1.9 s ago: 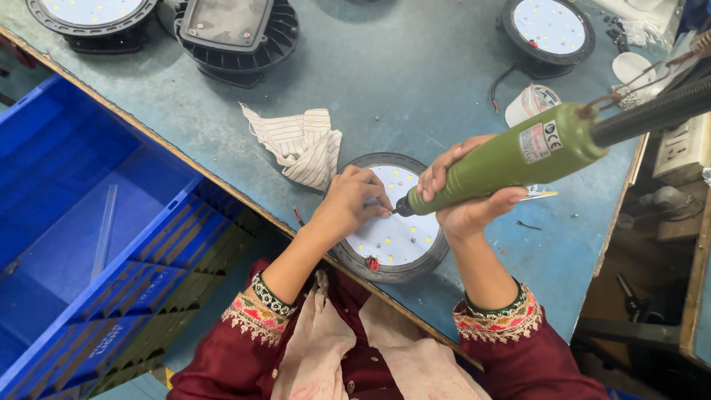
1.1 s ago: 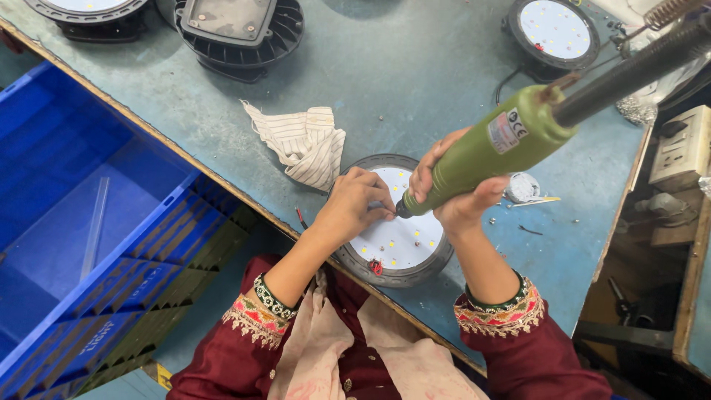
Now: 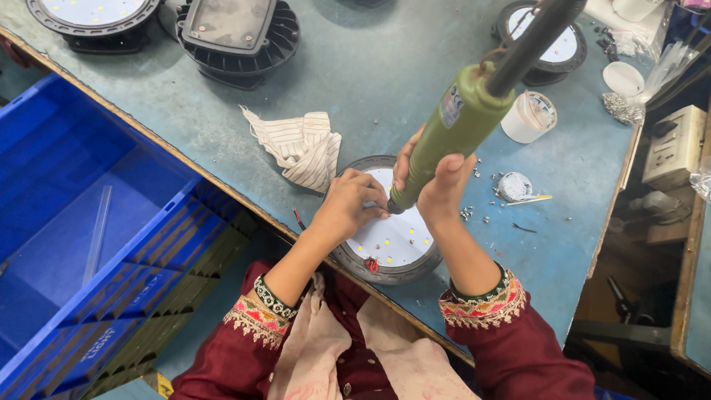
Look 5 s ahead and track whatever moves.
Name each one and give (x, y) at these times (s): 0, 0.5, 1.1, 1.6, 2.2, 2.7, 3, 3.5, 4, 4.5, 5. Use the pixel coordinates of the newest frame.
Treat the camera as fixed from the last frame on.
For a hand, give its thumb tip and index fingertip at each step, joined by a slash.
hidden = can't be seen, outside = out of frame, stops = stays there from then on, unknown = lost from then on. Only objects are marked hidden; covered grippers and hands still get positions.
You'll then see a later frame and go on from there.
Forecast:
green electric screwdriver: (450, 133) (463, 141) (532, 178) (553, 199) (548, 211) (552, 216) (552, 217) (556, 220) (559, 227) (551, 234) (565, 278)
round black LED lamp with white panel: (387, 219) (387, 219) (387, 219) (387, 219) (387, 219) (387, 219) (387, 219) (387, 219) (385, 225) (391, 222) (390, 255)
left hand: (385, 219)/(383, 210) (386, 218)/(388, 209) (389, 215)/(389, 213) (387, 214)/(387, 213) (389, 217)/(385, 212) (385, 216)/(384, 211) (386, 217)/(385, 212) (385, 220)/(391, 212) (347, 266)/(351, 228) (327, 229)/(353, 222) (356, 298)/(361, 289)
right hand: (460, 166)/(415, 145) (469, 174)/(427, 144) (550, 222)/(492, 169) (570, 246)/(508, 187) (559, 260)/(507, 196) (565, 266)/(512, 204) (565, 267)/(511, 204) (569, 271)/(514, 208) (573, 277)/(521, 211) (577, 292)/(504, 220) (609, 333)/(520, 255)

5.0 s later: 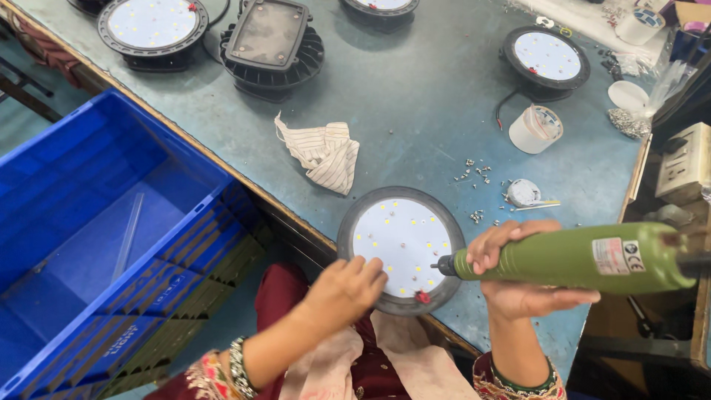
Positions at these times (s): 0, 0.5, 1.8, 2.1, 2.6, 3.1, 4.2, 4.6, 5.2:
green electric screwdriver: (561, 259) (590, 262) (558, 274) (553, 269) (551, 265) (550, 240) (543, 248) (544, 248) (566, 266)
left hand: (369, 289)/(374, 280) (395, 252)/(386, 232) (385, 231)/(377, 211) (405, 247)/(408, 237) stops
right hand: (603, 304)/(520, 242) (643, 313)/(550, 251) (593, 325)/(509, 252) (587, 320)/(506, 249) (586, 313)/(506, 241) (598, 280)/(500, 225) (579, 293)/(493, 229) (582, 294)/(495, 231) (609, 317)/(513, 245)

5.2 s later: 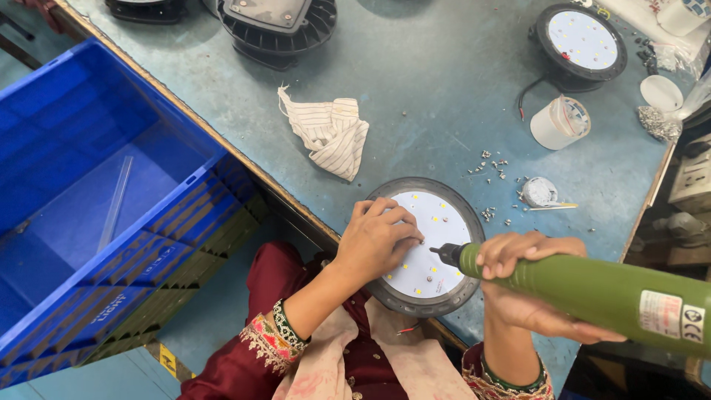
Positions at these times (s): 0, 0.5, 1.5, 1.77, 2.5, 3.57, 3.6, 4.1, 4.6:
green electric screwdriver: (589, 291) (607, 299) (602, 301) (601, 302) (603, 303) (637, 293) (635, 292) (634, 301) (619, 325)
round black LED lamp with white panel: (422, 246) (422, 246) (422, 246) (422, 246) (422, 246) (407, 238) (408, 238) (406, 235) (407, 254)
left hand: (415, 245)/(416, 240) (406, 221)/(403, 215) (403, 209)/(409, 208) (408, 211)/(409, 205) (405, 212)/(409, 209) (354, 281)/(386, 261) (361, 278)/(385, 253) (429, 299)/(452, 267) (402, 271)/(414, 241)
right hand: (628, 351)/(531, 261) (645, 367)/(557, 274) (641, 365)/(554, 276) (639, 366)/(554, 274) (639, 364)/(555, 275) (683, 359)/(588, 273) (684, 360)/(587, 273) (698, 380)/(593, 282) (683, 399)/(581, 292)

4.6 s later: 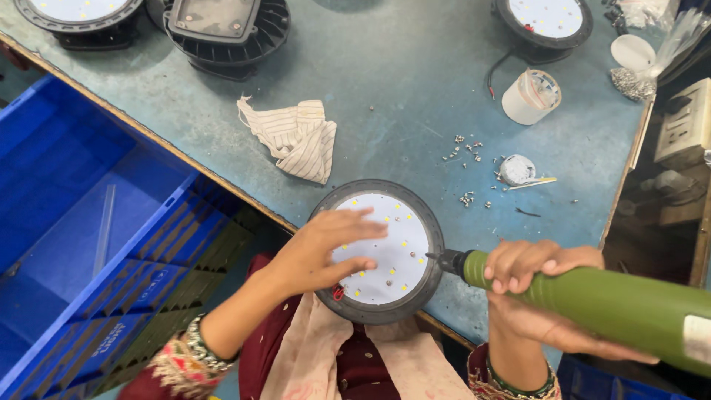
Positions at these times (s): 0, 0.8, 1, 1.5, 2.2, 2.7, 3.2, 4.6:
green electric screwdriver: (594, 303) (563, 293) (560, 292) (566, 288) (559, 288) (675, 251) outside (646, 293)
tiny red washer: hidden hidden hidden hidden hidden (507, 266) hidden (380, 236)
left hand: (372, 269)/(382, 236) (398, 261)/(403, 250) (398, 261)/(404, 251) (398, 261)/(406, 249) (396, 267)/(400, 236) (432, 264)/(435, 236) (489, 263)/(498, 258) (373, 238)/(376, 234)
right hand: (664, 375)/(552, 273) (622, 359)/(527, 271) (623, 359)/(528, 271) (621, 355)/(529, 266) (610, 344)/(513, 267) outside/(627, 247) outside/(672, 302) (706, 343)/(616, 282)

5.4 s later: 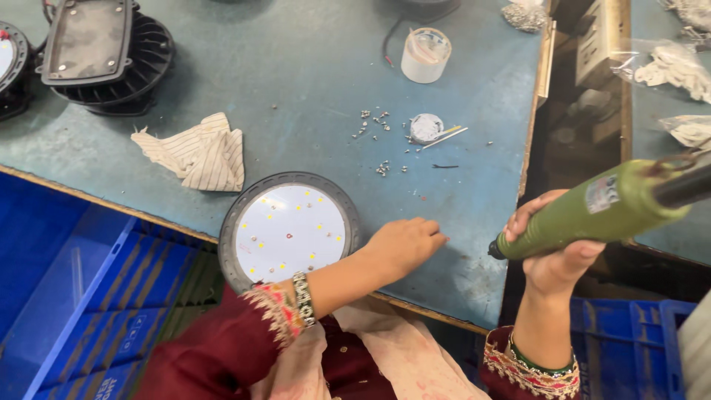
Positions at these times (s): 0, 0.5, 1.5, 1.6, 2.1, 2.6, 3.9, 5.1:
green electric screwdriver: (580, 213) (574, 220) (538, 216) (536, 215) (532, 215) (529, 217) (398, 208) (407, 210)
left hand: (430, 248)/(443, 239) (433, 243)/(438, 237) (293, 234)/(288, 231) (293, 233)/(287, 232) (298, 235)/(291, 230) (298, 240)/(294, 235) (296, 242)/(295, 236) (265, 225)/(250, 197)
right hand: (595, 256)/(540, 210) (591, 259)/(542, 220) (561, 256)/(505, 219) (558, 256)/(503, 218) (553, 254)/(502, 217) (552, 253)/(500, 219) (468, 239)/(359, 203) (462, 230)/(386, 204)

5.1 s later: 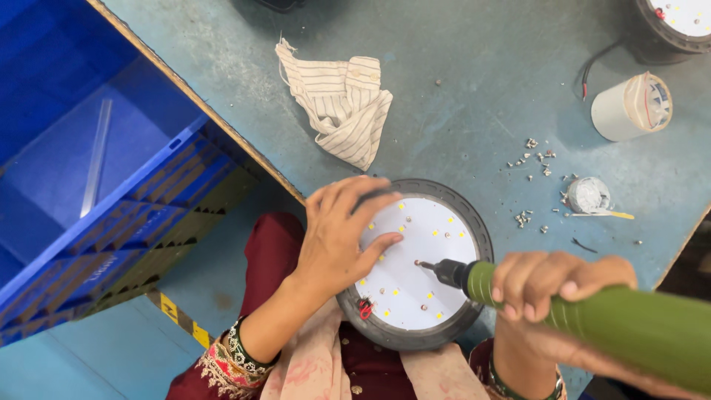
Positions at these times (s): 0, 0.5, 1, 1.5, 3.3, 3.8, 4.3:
green electric screwdriver: (600, 317) (584, 312) (524, 304) (477, 298) hidden (657, 386) outside
small silver screw: (418, 263) (418, 258) (417, 257) (417, 257) (429, 254) stops
left hand: (394, 238)/(391, 200) (388, 223)/(387, 191) (382, 223)/(386, 200) (383, 219)/(390, 201) (386, 223)/(389, 215) (378, 218)/(382, 206) (394, 219)/(398, 207)
right hand: (683, 389)/(573, 296) (627, 342)/(581, 308) unknown

